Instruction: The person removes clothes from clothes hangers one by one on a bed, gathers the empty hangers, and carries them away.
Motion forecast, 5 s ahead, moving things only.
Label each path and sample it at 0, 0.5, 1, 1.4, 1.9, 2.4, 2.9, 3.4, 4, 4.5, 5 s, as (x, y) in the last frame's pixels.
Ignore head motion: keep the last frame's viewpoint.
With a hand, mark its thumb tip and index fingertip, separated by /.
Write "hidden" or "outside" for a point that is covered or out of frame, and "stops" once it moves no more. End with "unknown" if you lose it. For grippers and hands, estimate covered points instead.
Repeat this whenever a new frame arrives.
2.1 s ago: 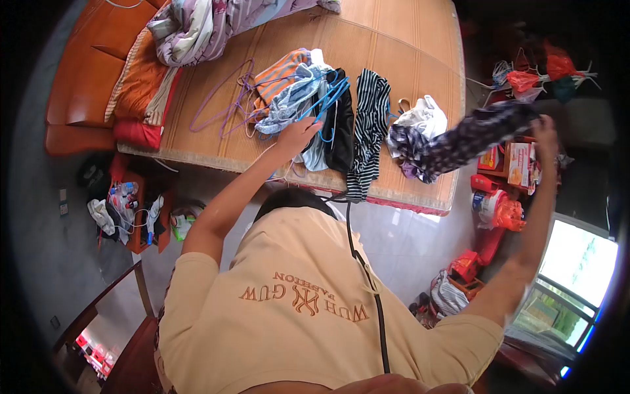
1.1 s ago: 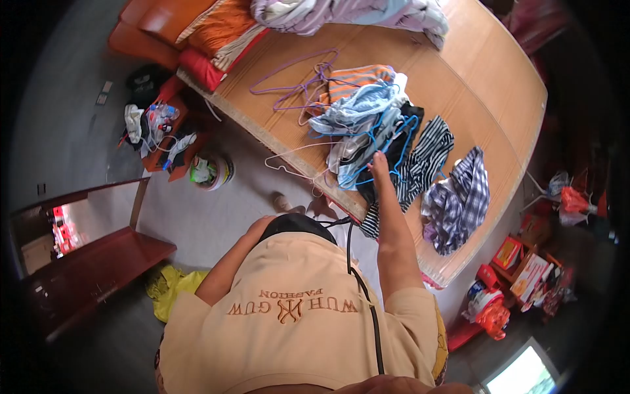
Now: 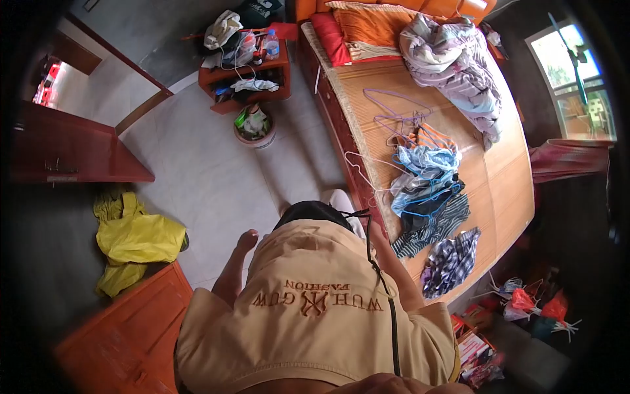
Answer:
orange striped towel: (431, 137) (431, 137) (431, 137) (431, 137) (431, 137) (431, 137) (442, 117) (428, 120) (430, 113) stops
bunch of wire hangers: (397, 105) (397, 105) (397, 105) (397, 101) (355, 100) (337, 126) (345, 122) (367, 112) (393, 115) (407, 114) (407, 106)
left hand: (257, 235)/(256, 232) (279, 201)/(279, 199) (325, 167)/(325, 163) (328, 150)/(327, 147) (375, 114)/(377, 97) (343, 125)/(343, 122) (356, 112)/(354, 115) (376, 106)/(373, 108) (408, 113)/(408, 111) (418, 113)/(416, 108) (418, 113)/(419, 114)
right hand: (363, 221)/(363, 224) (387, 168)/(388, 173) (403, 125)/(404, 128) (403, 116)/(402, 116) (386, 102)/(381, 109) (408, 113)/(407, 116) (418, 107)/(412, 108) (425, 138)/(424, 142) (413, 127)/(410, 132) (413, 121)/(414, 123) (414, 117)/(420, 118)

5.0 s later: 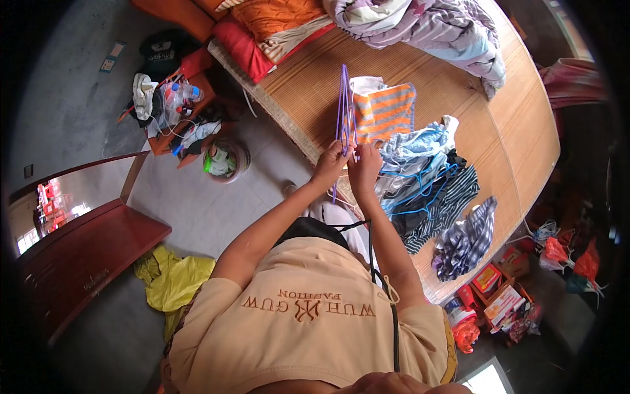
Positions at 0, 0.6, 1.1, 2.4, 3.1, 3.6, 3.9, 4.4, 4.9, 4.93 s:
orange striped towel: (384, 112) (379, 115) (370, 111) (357, 117) (352, 109) stops
bunch of wire hangers: (344, 123) (278, 108) (313, 129) (296, 133) (258, 152) (275, 155) (287, 151) (283, 164) (280, 182) (282, 183)
white wire hanger: (345, 188) (345, 188) (345, 188) (345, 188) (345, 188) (345, 187) (346, 201) (364, 182) (374, 183) (372, 186)
left hand: (350, 149)/(353, 146) (292, 115)/(292, 113) (316, 138)/(321, 133) (303, 143)/(302, 150) (263, 157)/(264, 161) (262, 164)/(263, 170) (274, 168)/(275, 177) (275, 178)/(274, 188) (274, 181)/(278, 189) (275, 180)/(279, 189)
right hand: (348, 151)/(357, 150) (397, 160)/(397, 163) (322, 150)/(327, 132) (327, 152)/(332, 156) (378, 115)/(378, 112) (370, 173)/(369, 176) (376, 175)/(371, 176) (390, 176)/(391, 178) (424, 172)/(415, 164) (423, 172)/(415, 164)

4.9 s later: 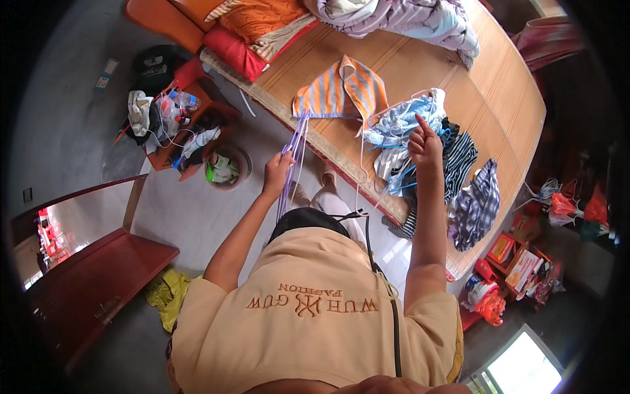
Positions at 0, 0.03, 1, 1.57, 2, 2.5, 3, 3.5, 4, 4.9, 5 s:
black shorts: (445, 140) (445, 140) (445, 140) (446, 153) (462, 143) (444, 131) (426, 140) (417, 146) (417, 146) (413, 148) (412, 148)
bunch of wire hangers: (293, 158) (294, 158) (314, 149) (335, 141) (352, 124) (378, 127) (372, 133) (359, 141) (357, 141) (339, 149) (342, 150)
blue wire hanger: (427, 165) (427, 165) (427, 165) (434, 154) (459, 153) (429, 137) (410, 150) (402, 150) (355, 134) (354, 157) (355, 157)
left hand: (289, 153)/(293, 163) (289, 151)/(294, 161) (267, 123)/(273, 123) (311, 132)/(314, 135) (347, 131)/(350, 135) (382, 128)/(384, 132) (376, 142)/(377, 144) (360, 147)/(360, 150) (365, 154)/(362, 151) (332, 155)/(334, 158) (341, 155)/(341, 158)
right hand: (426, 120)/(417, 115) (425, 120)/(416, 114) (377, 146)/(376, 149) (420, 161)/(421, 164) (469, 167)/(469, 163) (429, 169)/(430, 164) (402, 178)/(399, 182) (405, 164)/(405, 167) (363, 164)/(362, 149) (378, 174)/(381, 179) (382, 173)/(385, 178)

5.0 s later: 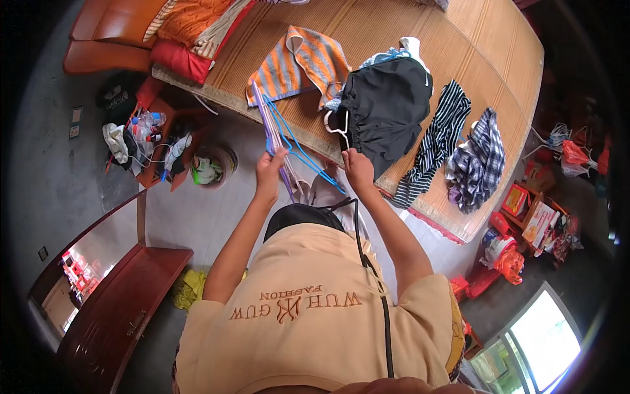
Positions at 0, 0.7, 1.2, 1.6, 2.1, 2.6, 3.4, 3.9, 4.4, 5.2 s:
black and white striped garment: (434, 142) (434, 142) (434, 142) (443, 135) (442, 132) (440, 126) (439, 116) (441, 99) (376, 107) (370, 145)
black shorts: (386, 111) (383, 110) (371, 105) (365, 106) stops
bunch of wire hangers: (282, 143) (332, 131) (329, 124) (308, 93) (303, 105) (297, 124) (291, 125) (253, 133) (267, 90) (297, 122)
blue wire hanger: (297, 148) (345, 161) (359, 146) (352, 99) hidden hidden hidden hidden hidden hidden
blue plastic hanger: hidden hidden hidden hidden (460, 135) (454, 129) (440, 127) (411, 75) (304, 90) (337, 144)
left hand: (281, 149)/(283, 151) (318, 114)/(323, 126) (298, 85)/(302, 101) (281, 71)/(281, 89) (285, 97)/(282, 112) (274, 118)/(273, 136) (266, 128)/(266, 144) (245, 116)/(239, 135) (272, 80)/(274, 85) (272, 84)/(279, 97)
right hand: (344, 153)/(350, 156) (365, 184)/(371, 182) (410, 166)/(408, 149) (440, 157)/(448, 162) (433, 139)/(433, 144) (420, 132)/(421, 136) (419, 129)/(420, 129) (425, 118)/(422, 111) (345, 114)/(347, 113) (390, 175)/(387, 174)

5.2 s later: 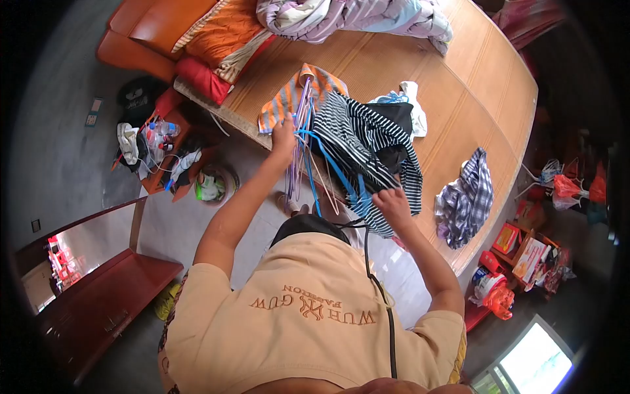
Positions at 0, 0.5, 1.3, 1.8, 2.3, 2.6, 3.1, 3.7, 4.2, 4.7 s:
black and white striped garment: (362, 158) (378, 151) (412, 195) (427, 190) stops
black shorts: (389, 138) (389, 138) (389, 138) (368, 134) (398, 171) (409, 160) (425, 141) stops
light blue towel: (390, 99) (390, 99) (390, 99) (390, 99) (390, 99) (390, 99) (371, 118) (382, 142) (363, 137) (348, 113)
bunch of wire hangers: (305, 148) (316, 132) (252, 161) (273, 157) (276, 161) (275, 156) (280, 151) (291, 146) (308, 139) (310, 127)
blue plastic hanger: (337, 169) (336, 170) (262, 173) (289, 166) hidden hidden hidden hidden hidden hidden
left hand: (288, 112)/(293, 125) (309, 105)/(307, 120) (237, 158)/(235, 164) (248, 164)/(249, 171) (256, 164)/(258, 169) (262, 161)/(260, 168) (259, 165)/(261, 167) (278, 153)/(281, 157) (297, 141)/(299, 147) (304, 112)/(302, 116)
right hand: (380, 201)/(378, 199) (407, 143)/(405, 139) (460, 208)/(461, 209) (387, 151)/(398, 152) (445, 209)/(444, 211) (421, 172)/(423, 169) (383, 130)/(381, 136) (419, 138)/(410, 141) (394, 126)/(387, 133) (300, 131)/(306, 129)

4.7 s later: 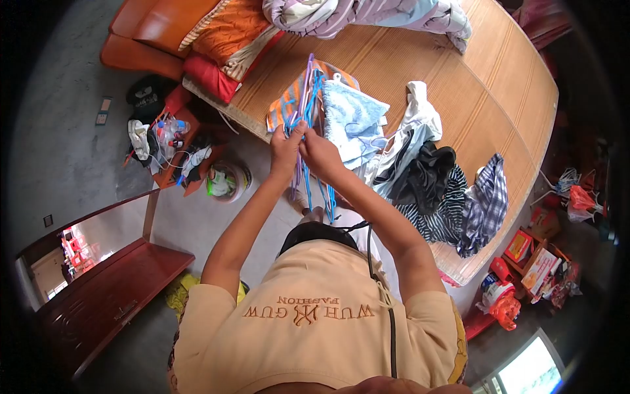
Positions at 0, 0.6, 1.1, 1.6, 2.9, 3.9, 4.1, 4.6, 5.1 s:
light blue towel: (352, 120) (335, 122) (307, 113) (313, 98) stops
white shirt: (418, 116) (418, 116) (418, 116) (418, 116) (387, 125) (392, 130) (398, 131) (401, 130) (371, 136)
pale blue-gray garment: (402, 160) (402, 160) (402, 160) (402, 154) (349, 133) (361, 140) (368, 142) (378, 171) (411, 160)
bunch of wire hangers: (309, 138) (288, 139) (277, 153) (255, 170) (326, 154) (333, 149) (338, 155) (345, 153) (326, 151)
left hand: (302, 123)/(301, 125) (276, 142)/(277, 144) (265, 151)/(263, 153) (232, 173)/(235, 172) (330, 147)/(331, 143) (346, 151)/(343, 150) (351, 147)/(344, 150) (353, 134)/(351, 135) (334, 124)/(331, 127)
right hand: (300, 141)/(306, 137) (310, 151)/(322, 152) (346, 97)/(343, 108) (369, 153)/(379, 152) (346, 163)/(349, 159) (353, 159)/(358, 153) (347, 196)/(356, 173) (376, 217)/(384, 214) (441, 172)/(442, 170)

